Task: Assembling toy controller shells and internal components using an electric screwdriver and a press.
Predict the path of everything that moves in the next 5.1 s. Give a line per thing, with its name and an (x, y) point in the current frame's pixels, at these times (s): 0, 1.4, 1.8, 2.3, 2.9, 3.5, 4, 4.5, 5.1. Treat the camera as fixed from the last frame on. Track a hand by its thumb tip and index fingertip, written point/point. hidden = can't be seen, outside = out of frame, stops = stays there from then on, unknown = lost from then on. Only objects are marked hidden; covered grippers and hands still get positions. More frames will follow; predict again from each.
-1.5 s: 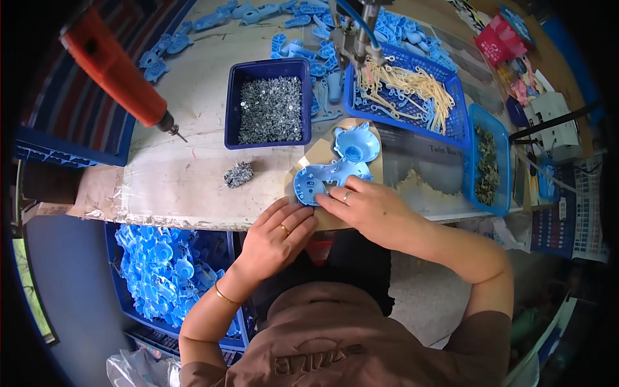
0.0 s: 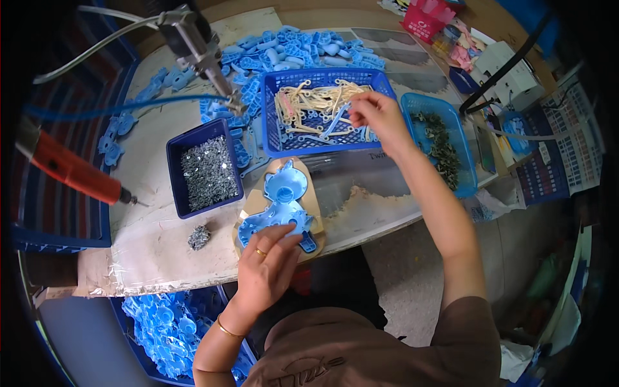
blue animal-shaped toy shell: (280, 213) (275, 214) (275, 214) (277, 224) (275, 223) (276, 222) (274, 223) (268, 224) (268, 224)
orange electric screwdriver: (77, 172) (77, 172) (77, 172) (77, 172) (77, 172) (77, 172) (107, 90) (173, 82) (176, 117)
blue plastic link rod: (336, 120) (308, 234) (313, 238) (276, 226) (274, 223) (278, 224) hidden hidden hidden
left hand: (296, 253)/(297, 237) (304, 239)/(295, 234) (306, 244)/(295, 239) (277, 248)/(257, 218) (263, 234)/(251, 220) (265, 236)/(258, 231) (253, 221)/(248, 212) (243, 175)/(230, 171) (258, 188)/(248, 187)
right hand: (351, 103)/(346, 106) (313, 229)/(305, 225) (313, 230)/(310, 227) (297, 220)/(296, 208) (294, 215)/(292, 208) (299, 220)/(294, 213) (85, 127)/(93, 95) (159, 117)/(157, 88) (169, 136)/(172, 112)

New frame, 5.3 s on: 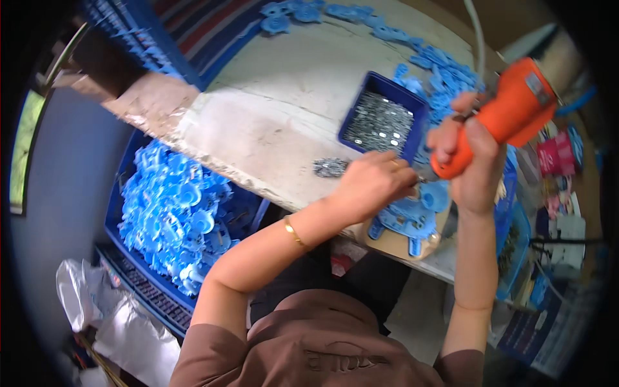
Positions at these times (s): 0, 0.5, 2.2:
orange electric screwdriver: (498, 116) (478, 145) hidden
left hand: (409, 195)/(406, 183) (395, 220)/(402, 181) (398, 237)/(409, 225)
right hand: (469, 117)/(454, 100) (438, 160)/(426, 136) (545, 157)/(546, 92)

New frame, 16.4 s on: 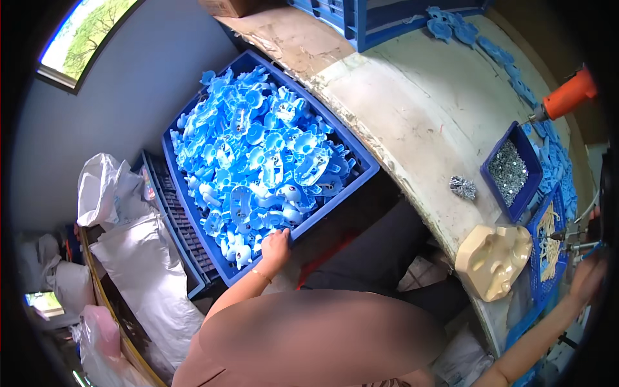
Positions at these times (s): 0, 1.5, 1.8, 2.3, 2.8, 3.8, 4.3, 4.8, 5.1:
blue animal-shaped toy shell: hidden (558, 84) (558, 84) (558, 84) (558, 84) (434, 23) (473, 206) (520, 252) (510, 256)
blue toy leg piece: hidden (572, 215) (546, 270) (511, 261) (476, 251) stops
blue toy leg piece: hidden hidden hidden hidden (530, 252) (480, 282) hidden hidden hidden
large blue crate of toy shells: (261, 160) (314, 180) stops
left hand: (286, 242)/(287, 237) (481, 293)/(491, 290) (522, 272)/(550, 258) (486, 257)/(507, 253) (446, 264)/(461, 258) (422, 53)/(425, 41) (379, 191)/(394, 178) (466, 257)/(502, 222) (457, 259)/(494, 228)

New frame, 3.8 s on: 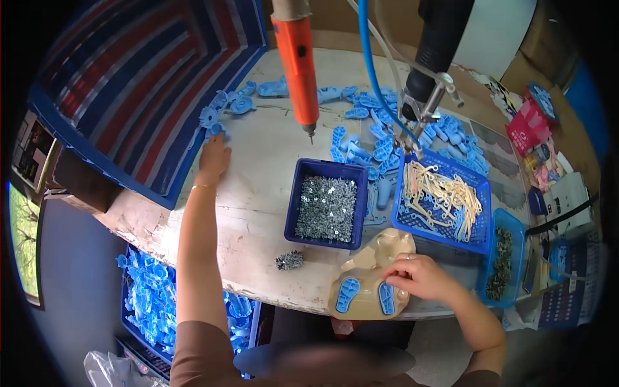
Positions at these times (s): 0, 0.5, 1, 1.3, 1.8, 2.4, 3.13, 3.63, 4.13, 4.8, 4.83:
blue animal-shaped toy shell: (212, 122) (271, 295) (372, 273) (375, 276) (386, 278) (388, 273) (371, 267) stops
blue plastic link rod: hidden hidden hidden hidden hidden hidden (381, 266) (405, 290) (412, 288) (413, 298) (411, 299)
left hand: (226, 150)/(223, 136) (234, 309)/(243, 290) (341, 302)/(341, 260) (341, 303)/(346, 264) (351, 304)/(368, 279) (367, 305)/(382, 291) (375, 278)/(385, 264) (396, 298)/(407, 288) (407, 290)/(403, 288) (406, 299)/(401, 294) (405, 300)/(401, 294)
right hand: (390, 282)/(387, 277) (339, 309)/(342, 277) (377, 293)/(365, 280) (374, 300)/(362, 283) (440, 213)/(438, 209) (414, 215)/(414, 208) (468, 266)/(467, 258) (492, 239)/(494, 235) (465, 261)/(461, 255) (422, 289)/(416, 288) (419, 292)/(412, 290)

